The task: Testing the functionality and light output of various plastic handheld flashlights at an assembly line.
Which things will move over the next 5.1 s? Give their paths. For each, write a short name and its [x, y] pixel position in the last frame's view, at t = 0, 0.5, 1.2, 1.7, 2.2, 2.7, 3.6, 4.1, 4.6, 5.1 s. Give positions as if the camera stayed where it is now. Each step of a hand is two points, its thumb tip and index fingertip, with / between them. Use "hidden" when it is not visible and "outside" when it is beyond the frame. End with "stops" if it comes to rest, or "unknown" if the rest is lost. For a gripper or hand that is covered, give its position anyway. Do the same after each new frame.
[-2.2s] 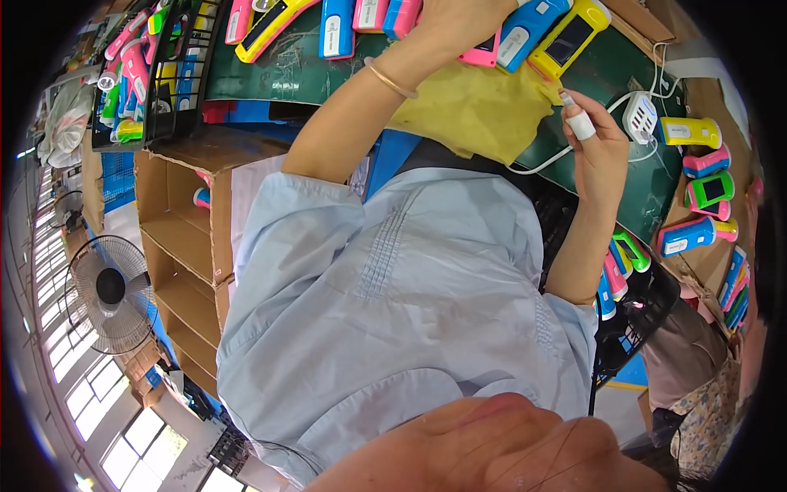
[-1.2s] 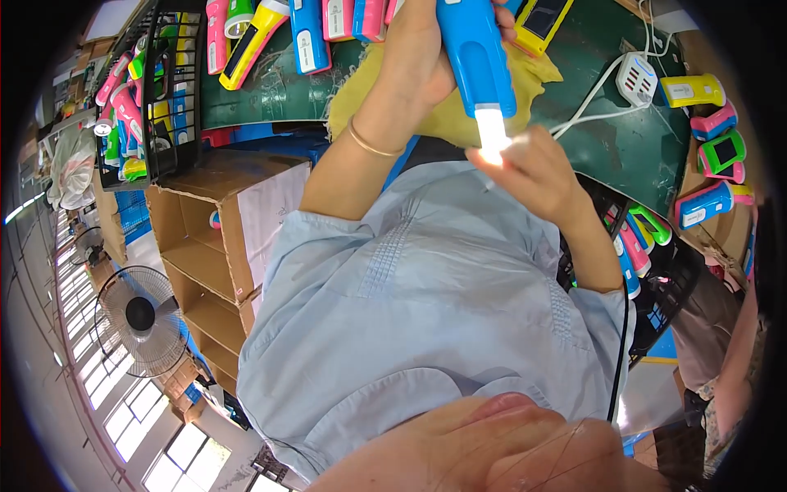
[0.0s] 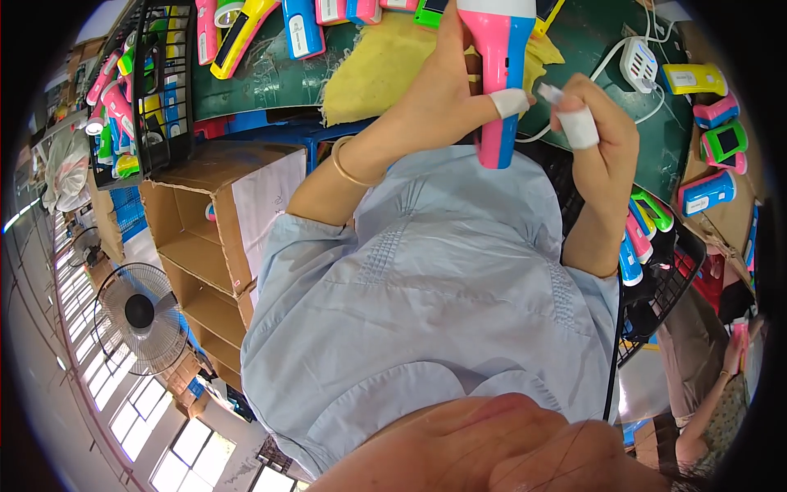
blue and pink flashlight: [502, 74] [497, 64] [487, 40] [614, 34] [738, 155] [728, 139] stops
green and yellow flashlight: hidden hidden hidden hidden outside outside [620, 60] [488, 91] [497, 73] [513, 118]
white charging cable: [595, 74] [597, 70] [602, 72] [559, 109] [606, 120] [595, 89] [585, 98] [609, 67] [603, 76] [610, 65]
left hand: [525, 89]/[501, 24] [531, 91]/[492, 24] [441, 10]/outside outside outside outside [455, 57]/[521, 65] [513, 72]/[525, 62] [500, 22]/[535, 43] [554, 126]/[541, 110]
right hand: [560, 102]/[552, 103] [523, 68]/[538, 78] [504, 97]/[541, 57] [618, 76]/[600, 64] [721, 153]/[742, 184] [716, 127]/[717, 115] [680, 95]/[679, 66] [542, 73]/[544, 42] [554, 88]/[542, 75] [519, 46]/[510, 46]

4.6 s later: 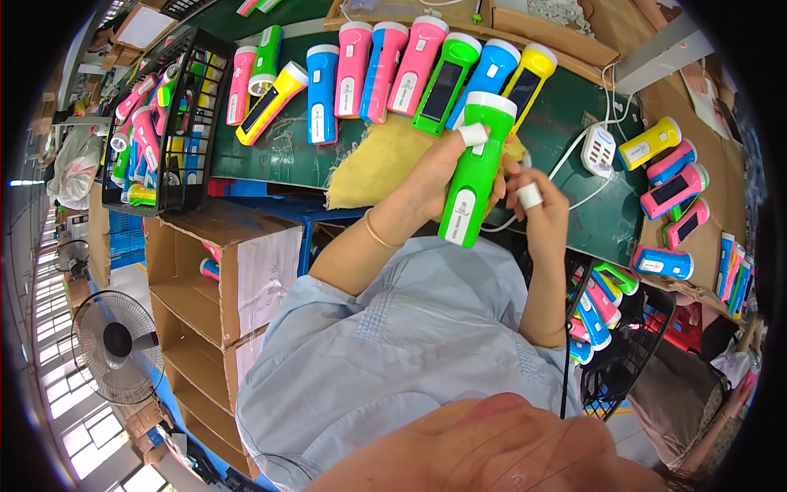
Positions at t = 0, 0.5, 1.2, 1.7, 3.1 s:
green and yellow flashlight: [475, 170] [485, 208] [485, 204] [481, 177] [611, 259]
white charging cable: [561, 164] [565, 154] [570, 149] [565, 154] [531, 183]
left hand: [480, 126]/[507, 141] [518, 212]/[509, 200] [513, 189]/[511, 190] [494, 129]/[505, 145] [565, 243]/[576, 200]
right hand: [521, 179]/[512, 168] [493, 146]/[487, 145] [501, 130]/[492, 125] [518, 177]/[508, 172] [591, 264]/[590, 253]

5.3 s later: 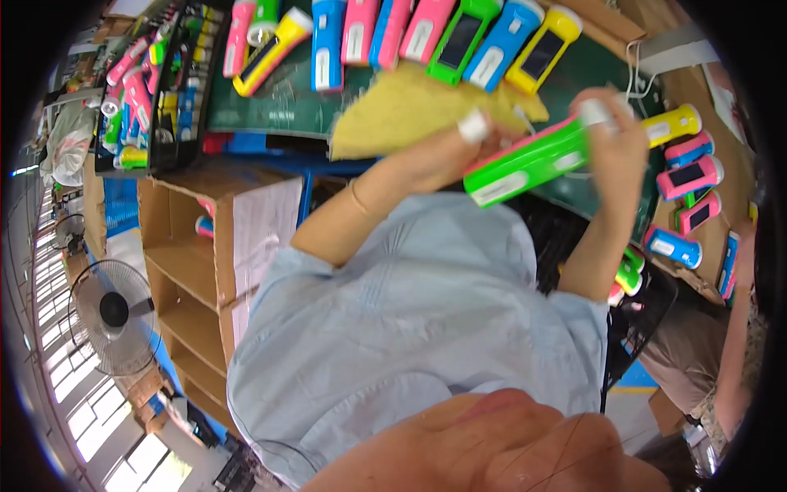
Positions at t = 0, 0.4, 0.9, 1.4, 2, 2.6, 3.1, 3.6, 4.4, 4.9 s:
green and pink flashlight: [537, 161] [473, 123] [473, 50] [485, 68] [479, 98] [501, 209] [488, 131] [487, 131] [497, 119] [462, 111]
white charging cable: hidden [580, 123] [544, 163] [534, 168] [560, 145] [563, 140] [562, 139] [569, 131] [570, 131] [549, 156]
left hand: [492, 122]/[523, 144] [494, 91]/[510, 98] [484, 6]/outside [469, 7]/[496, 13] [439, 10]/[494, 24] [502, 218]/[523, 173] [498, 175]/[479, 98] [509, 155]/[483, 98] [518, 148]/[487, 79] [468, 64]/[477, 66]
right hand: [590, 114]/[579, 106] [519, 130]/[529, 108] [555, 121]/[546, 113] [532, 103]/[531, 91] [488, 204]/[480, 189] [488, 179]/[497, 139] [534, 171]/[534, 175] [515, 143]/[524, 152] [514, 129]/[529, 146] [567, 164]/[561, 123]

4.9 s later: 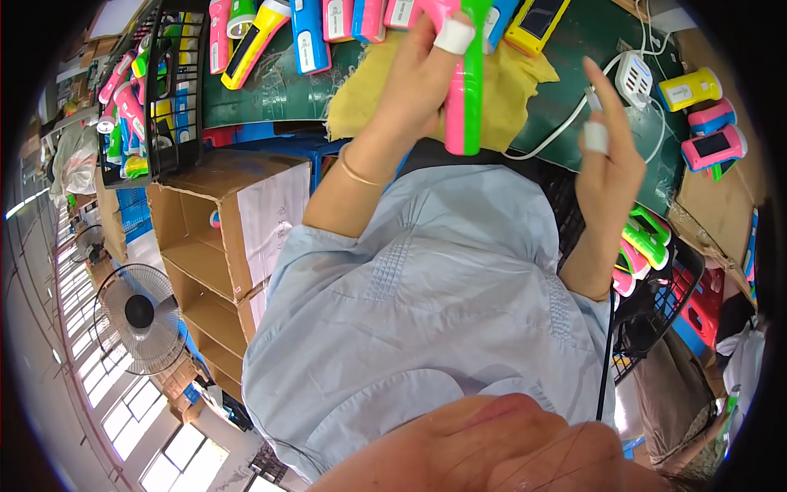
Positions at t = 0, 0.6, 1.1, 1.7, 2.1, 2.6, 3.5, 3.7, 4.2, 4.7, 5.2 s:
green and pink flashlight: [464, 74] [494, 69] [492, 66] [734, 224] [731, 188] stops
pink and yellow flashlight: hidden hidden hidden hidden hidden [574, 120] [473, 100] [479, 103] [473, 92] [493, 101] [489, 105]
white charging cable: [568, 122] [586, 102] [592, 91] [601, 125] [595, 108] [592, 112] [587, 117] [590, 114] [587, 105] [599, 76] [601, 78]
left hand: [463, 22]/[476, 23] outside/[490, 6] outside/[505, 11] outside unknown
right hand: [589, 131]/[579, 85] [491, 88]/[484, 65] [502, 86]/[502, 61] [733, 217]/[729, 215] [707, 136]/[701, 115] [620, 81]/[617, 54] unknown

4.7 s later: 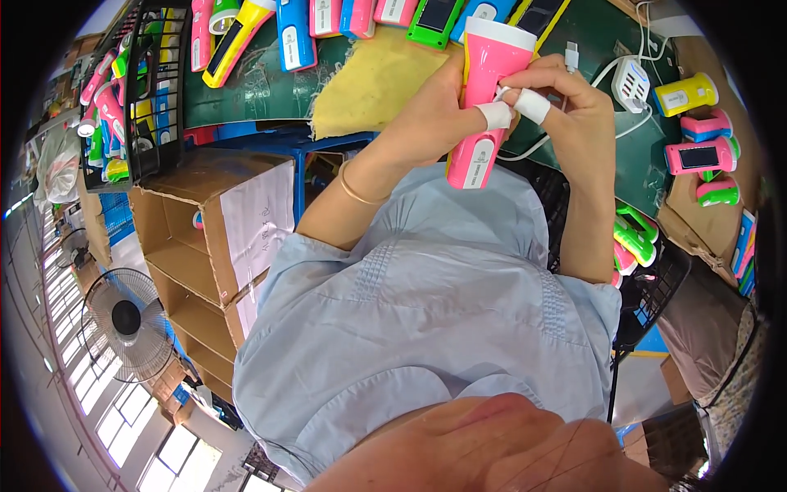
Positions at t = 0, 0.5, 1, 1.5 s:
pink and yellow flashlight: [486, 103] [480, 106] [483, 71] [504, 50]
left hand: [508, 116]/[508, 70] [498, 109]/[489, 72] [486, 24]/[520, 42] [518, 15]/[528, 25]
right hand: [507, 99]/[504, 85] [505, 90]/[530, 83] [564, 95]/[557, 68] [562, 118]/[557, 92]

